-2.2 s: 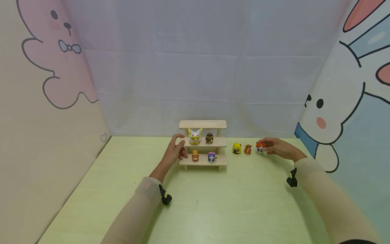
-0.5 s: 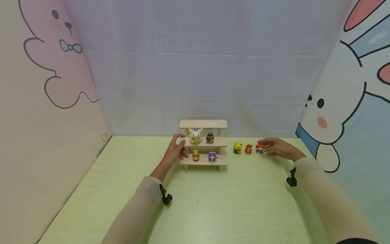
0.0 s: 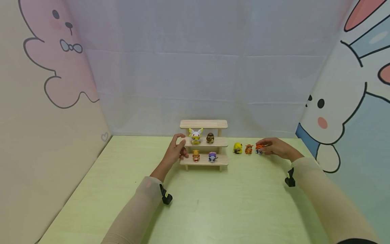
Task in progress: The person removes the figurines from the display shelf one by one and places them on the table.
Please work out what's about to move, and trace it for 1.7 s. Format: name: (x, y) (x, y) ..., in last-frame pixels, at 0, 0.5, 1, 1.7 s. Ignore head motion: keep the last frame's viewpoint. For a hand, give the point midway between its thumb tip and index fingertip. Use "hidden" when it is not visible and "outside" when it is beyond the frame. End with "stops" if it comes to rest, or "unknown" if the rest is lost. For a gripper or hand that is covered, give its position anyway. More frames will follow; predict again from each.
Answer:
right hand: (257, 147) (260, 143) (257, 134) (242, 133)

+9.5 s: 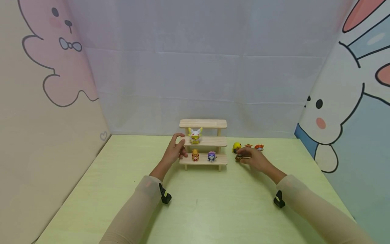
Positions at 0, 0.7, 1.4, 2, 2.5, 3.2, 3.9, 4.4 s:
right hand: (237, 156) (238, 153) (236, 148) (229, 142) (220, 140) (209, 135) (201, 134) (197, 133)

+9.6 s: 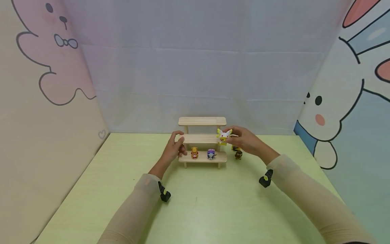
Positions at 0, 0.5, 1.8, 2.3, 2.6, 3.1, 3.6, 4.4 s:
yellow and white long-eared figurine: (224, 137) (232, 139) (251, 147) (252, 152) stops
right hand: (223, 136) (231, 137) (250, 147) (251, 151) stops

